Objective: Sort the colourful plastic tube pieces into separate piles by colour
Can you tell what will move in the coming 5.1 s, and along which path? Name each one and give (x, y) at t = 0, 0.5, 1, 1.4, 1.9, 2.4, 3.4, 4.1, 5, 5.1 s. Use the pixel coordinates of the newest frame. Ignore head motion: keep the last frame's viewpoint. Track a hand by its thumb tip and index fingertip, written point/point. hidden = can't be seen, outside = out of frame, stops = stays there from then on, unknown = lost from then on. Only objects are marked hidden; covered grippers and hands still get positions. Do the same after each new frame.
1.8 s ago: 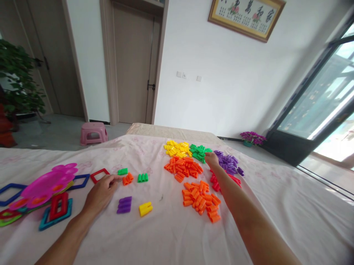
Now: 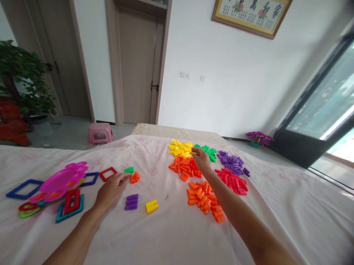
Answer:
small green tube piece: (129, 170) (129, 170) (129, 170) (129, 170) (129, 170) (134, 171) (210, 152) hidden hidden hidden
orange tube piece: (135, 177) (136, 178) (145, 178) (177, 163) (168, 172) stops
yellow tube piece: (152, 206) (152, 206) (152, 206) (152, 206) (152, 206) (152, 206) (152, 206) (151, 208) (187, 152) hidden
left hand: (125, 182)/(130, 175) (127, 182)/(133, 175) (129, 183)/(135, 178) (128, 182)/(134, 178) (123, 179)/(126, 168) (132, 174)/(132, 171) (124, 185)/(126, 185) (126, 189)/(129, 188) (133, 209)/(137, 190) (132, 209)/(137, 193)
right hand: (194, 156)/(192, 150) (137, 183)/(135, 172) (149, 180)/(146, 173) (179, 166)/(179, 160) (154, 186)/(149, 185) (155, 183)/(152, 180) (209, 153)/(208, 150) (150, 215)/(151, 206) (191, 155)/(189, 148) (182, 167)/(177, 163)

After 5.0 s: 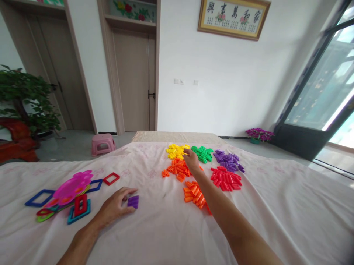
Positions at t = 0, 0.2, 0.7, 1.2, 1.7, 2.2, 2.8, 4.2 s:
purple triple tube piece: (133, 202) (133, 200) (143, 196) (204, 163) hidden hidden hidden hidden
left hand: (134, 207)/(137, 191) (133, 208)/(137, 194) (143, 202)/(144, 190) (140, 196)/(141, 186) (139, 196)/(141, 189) (140, 197)/(142, 192) (140, 196)/(142, 192) (165, 173)/(162, 165)
right hand: (186, 156)/(183, 149) (177, 168)/(173, 164) (146, 196)/(146, 196) (205, 162)/(205, 163) (241, 170)/(244, 169) unknown

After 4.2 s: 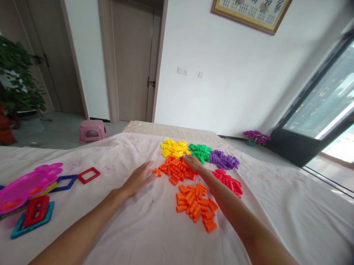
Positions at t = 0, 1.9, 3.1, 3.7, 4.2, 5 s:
pile of light orange tubes: (197, 205) (197, 205) (199, 222) (196, 215) stops
left hand: (156, 174)/(154, 163) (175, 195)/(167, 168) (204, 245)/(194, 199) (220, 252)/(211, 212) (154, 196)/(157, 186) (143, 194)/(143, 184)

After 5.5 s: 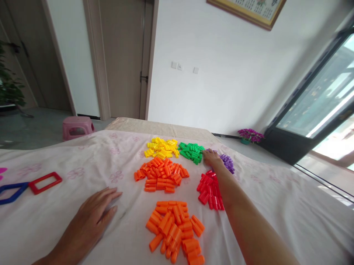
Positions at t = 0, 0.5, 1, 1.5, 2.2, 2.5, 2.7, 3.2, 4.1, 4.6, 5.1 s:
pink flower-shaped plate: (2, 174) (2, 174) (2, 174) (2, 174) (2, 174) (2, 174) (2, 174) (2, 174) (2, 174) (2, 174) outside
left hand: (115, 206)/(119, 194) (116, 204)/(121, 193) (116, 205)/(122, 194) (117, 205)/(123, 194) (111, 215)/(122, 197) (74, 228)/(88, 204) (70, 230)/(85, 205) (74, 226)/(87, 204) (72, 227)/(85, 206) (69, 229)/(83, 209) outside
right hand: (206, 157)/(202, 151) (205, 155)/(204, 152) (178, 155)/(176, 153) (181, 153)/(180, 148) outside outside/(119, 247) outside/(120, 246) outside/(121, 249) outside/(123, 247) outside/(122, 250) outside/(123, 247)

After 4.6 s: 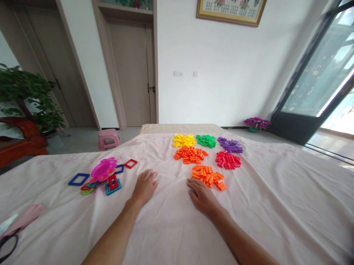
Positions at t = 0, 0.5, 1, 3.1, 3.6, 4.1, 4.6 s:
pink flower-shaped plate: (103, 169) (105, 166) (98, 170) (69, 187) stops
yellow square magnetic tiles: hidden hidden hidden (111, 168) (145, 162) (154, 166) (155, 165)
stack of red square magnetic tiles: hidden hidden hidden hidden (138, 161) (147, 166) (150, 164)
cluster of triangle and semicircle magnetic tiles: (88, 189) (88, 189) hidden hidden (154, 174) (153, 188) (153, 187)
left hand: (156, 180)/(157, 174) (122, 166)/(121, 158) (109, 174)/(103, 167) (115, 173)/(111, 163) (145, 162)/(145, 154) (154, 165)/(151, 159) (155, 166)/(154, 160)
right hand: (192, 192)/(186, 184) (191, 190)/(186, 184) (191, 196)/(184, 187) (191, 203)/(182, 194) (192, 202)/(182, 194) (173, 185)/(168, 174) (156, 174)/(155, 164)

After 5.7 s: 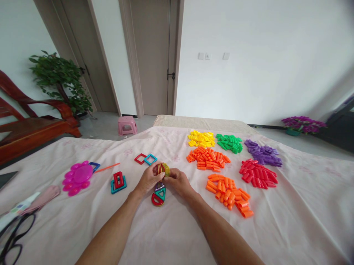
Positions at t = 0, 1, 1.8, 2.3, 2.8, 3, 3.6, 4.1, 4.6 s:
yellow square magnetic tiles: (165, 170) (174, 153) stops
stack of red square magnetic tiles: (158, 169) (152, 169) (161, 168) (168, 164) (177, 164) stops
red square magnetic tile: (141, 158) (141, 158) (141, 158) (141, 158) (142, 159) (142, 157) (167, 158) (178, 161) (176, 162)
left hand: (165, 174)/(164, 165) (155, 161)/(155, 158) (158, 165)/(157, 155) (161, 164)/(160, 156) (141, 165)/(141, 157) (144, 162)/(143, 158) (169, 162)/(163, 159) (182, 167)/(176, 162) (158, 162)/(158, 158)
right hand: (163, 179)/(163, 181) (176, 155)/(174, 154) (159, 176)/(161, 160) (171, 169)/(170, 155) (177, 165)/(178, 155) (179, 164)/(179, 156) (187, 164)/(184, 155) stops

